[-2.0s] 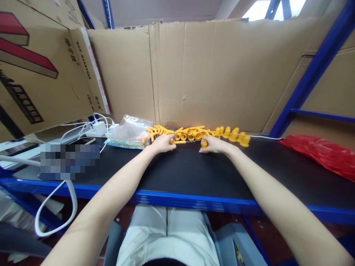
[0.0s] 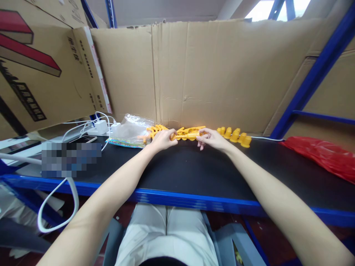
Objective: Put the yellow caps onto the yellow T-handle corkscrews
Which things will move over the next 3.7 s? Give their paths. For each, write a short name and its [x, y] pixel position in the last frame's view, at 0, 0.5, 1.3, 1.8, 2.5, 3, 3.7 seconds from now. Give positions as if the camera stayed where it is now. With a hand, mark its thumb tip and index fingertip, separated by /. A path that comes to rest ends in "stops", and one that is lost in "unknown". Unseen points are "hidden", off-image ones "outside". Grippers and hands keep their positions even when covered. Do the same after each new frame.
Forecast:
yellow T-handle corkscrew: [177, 137] [177, 135] [177, 136] [178, 137] [178, 136] [178, 136] [210, 118]
yellow corkscrew cap: [192, 135] [192, 134] [193, 135] [192, 135] [193, 135] [192, 136] [221, 125]
left hand: [175, 140]/[176, 135] [175, 139]/[176, 134] [180, 139]/[176, 136] [181, 140]/[177, 137] [180, 139]/[176, 135] [182, 140]/[177, 135] [175, 141]/[176, 132]
right hand: [196, 137]/[196, 135] [196, 131]/[194, 138] [195, 138]/[194, 133] [195, 131]/[196, 139] [193, 137]/[193, 132] [195, 133]/[194, 138] [216, 128]/[220, 122]

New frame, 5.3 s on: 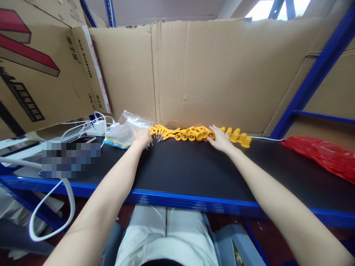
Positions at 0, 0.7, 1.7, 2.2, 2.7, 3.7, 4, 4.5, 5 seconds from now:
yellow T-handle corkscrew: hidden hidden [161, 136] [165, 140] [166, 141] [172, 136] [173, 134] [176, 136] [176, 136]
yellow corkscrew cap: [246, 141] [246, 141] [243, 141] [241, 141] [224, 145] [197, 138] [197, 136] [192, 136] [192, 136]
left hand: [151, 138]/[151, 136] [150, 138]/[149, 135] [164, 138]/[164, 135] [163, 143]/[167, 141] [162, 141]/[166, 139] [171, 137]/[173, 134] [172, 137]/[174, 133] [176, 139]/[177, 135] [175, 139]/[176, 134]
right hand: [208, 138]/[209, 127] [207, 139]/[207, 128] [235, 129]/[236, 122] [235, 139]/[238, 138] [220, 141]/[225, 139] [197, 142]/[194, 136] [198, 140]/[194, 134] [194, 140]/[189, 132] [196, 138]/[197, 138]

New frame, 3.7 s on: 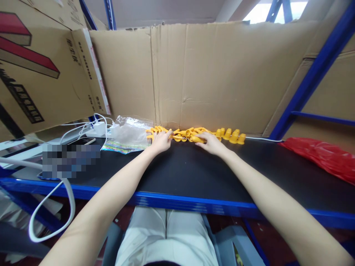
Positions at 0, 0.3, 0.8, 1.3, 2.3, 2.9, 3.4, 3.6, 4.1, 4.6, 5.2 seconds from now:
yellow T-handle corkscrew: [171, 137] [173, 135] [176, 137] [176, 137] [176, 135] [177, 135] [177, 135] [177, 136] [178, 136] [202, 118] [200, 127]
yellow corkscrew cap: [197, 139] [196, 138] [192, 138] [192, 138] [192, 135] [192, 135] [192, 135] [192, 135] [192, 135] [214, 119] [209, 129]
left hand: [171, 138]/[173, 135] [172, 138]/[174, 134] [176, 140]/[177, 136] [175, 140]/[176, 135] [180, 138]/[176, 134] [181, 139]/[176, 134] [181, 139]/[176, 135] [181, 139]/[176, 135] [182, 142]/[178, 134] [165, 138]/[164, 134] [160, 144]/[160, 141]
right hand: [197, 143]/[194, 137] [198, 141]/[193, 135] [194, 142]/[189, 133] [196, 139]/[196, 139] [196, 138]/[195, 135] [196, 137]/[196, 135] [196, 137]/[195, 134] [196, 137]/[195, 137] [197, 132]/[196, 135] [209, 122]/[219, 120] [206, 132]/[209, 127]

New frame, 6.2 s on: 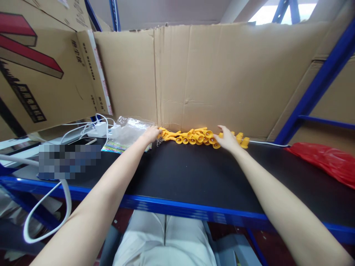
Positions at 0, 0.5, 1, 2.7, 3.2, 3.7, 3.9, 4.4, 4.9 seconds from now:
yellow T-handle corkscrew: [159, 131] [158, 121] [167, 121] [164, 137] [165, 138] [166, 139] [168, 139] stops
yellow corkscrew cap: [245, 143] [245, 143] [245, 143] hidden [228, 149] [221, 147] [207, 147] [195, 139] [196, 138]
left hand: [157, 134]/[161, 135] [157, 126]/[160, 126] [168, 123]/[169, 129] [171, 139]/[165, 142] [170, 141]/[165, 140] [169, 143]/[166, 140] [170, 143]/[167, 140] stops
right hand: [214, 135]/[217, 126] [219, 133]/[222, 124] [247, 140]/[249, 134] unknown

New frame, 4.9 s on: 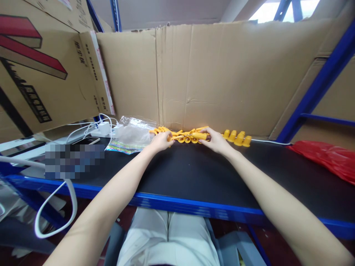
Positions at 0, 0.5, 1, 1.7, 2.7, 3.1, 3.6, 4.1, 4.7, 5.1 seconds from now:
yellow T-handle corkscrew: [172, 137] [172, 137] [173, 138] [174, 137] [177, 137] [178, 136] [178, 137] [178, 137] [179, 137] [181, 134]
left hand: [174, 141]/[172, 138] [173, 141]/[171, 138] [173, 141]/[172, 138] [175, 141]/[174, 139] [175, 140]/[176, 137] [176, 139]/[177, 136] [182, 140]/[178, 136] [182, 139]/[177, 136] [182, 141]/[178, 136] [183, 139]/[180, 130]
right hand: [200, 140]/[200, 134] [200, 141]/[199, 136] [201, 141]/[199, 134] [199, 141]/[198, 134] [197, 135]/[196, 135] [197, 135]/[197, 140] [198, 138]/[196, 132] [197, 137]/[195, 135] [197, 135]/[196, 139] [203, 129]/[200, 132]

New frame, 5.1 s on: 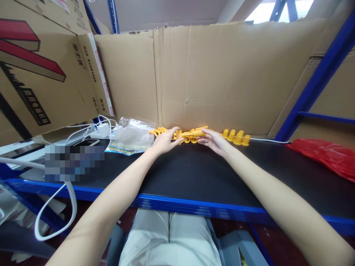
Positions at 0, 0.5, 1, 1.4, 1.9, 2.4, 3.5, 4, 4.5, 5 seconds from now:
yellow T-handle corkscrew: [180, 134] [191, 124] [190, 129] [190, 130] hidden hidden hidden hidden hidden hidden
yellow corkscrew cap: [246, 140] [246, 140] [246, 140] [246, 140] [246, 140] [246, 140] [238, 140] [233, 144] [233, 144] [218, 134]
left hand: [182, 139]/[180, 131] [164, 141]/[165, 138] [164, 146]/[166, 142] [160, 145]/[162, 140] [154, 137]/[159, 133] [155, 137]/[157, 138] [177, 135]/[176, 136] [176, 140]/[172, 144] [173, 142]/[169, 142] [178, 149]/[176, 145]
right hand: [202, 129]/[199, 132] [200, 131]/[200, 125] [199, 134]/[197, 132] [198, 132]/[200, 125] [237, 131]/[236, 128] [253, 134]/[251, 130] [238, 140]/[239, 137] [230, 143]/[235, 139] [229, 146]/[234, 144] [217, 138]/[217, 134]

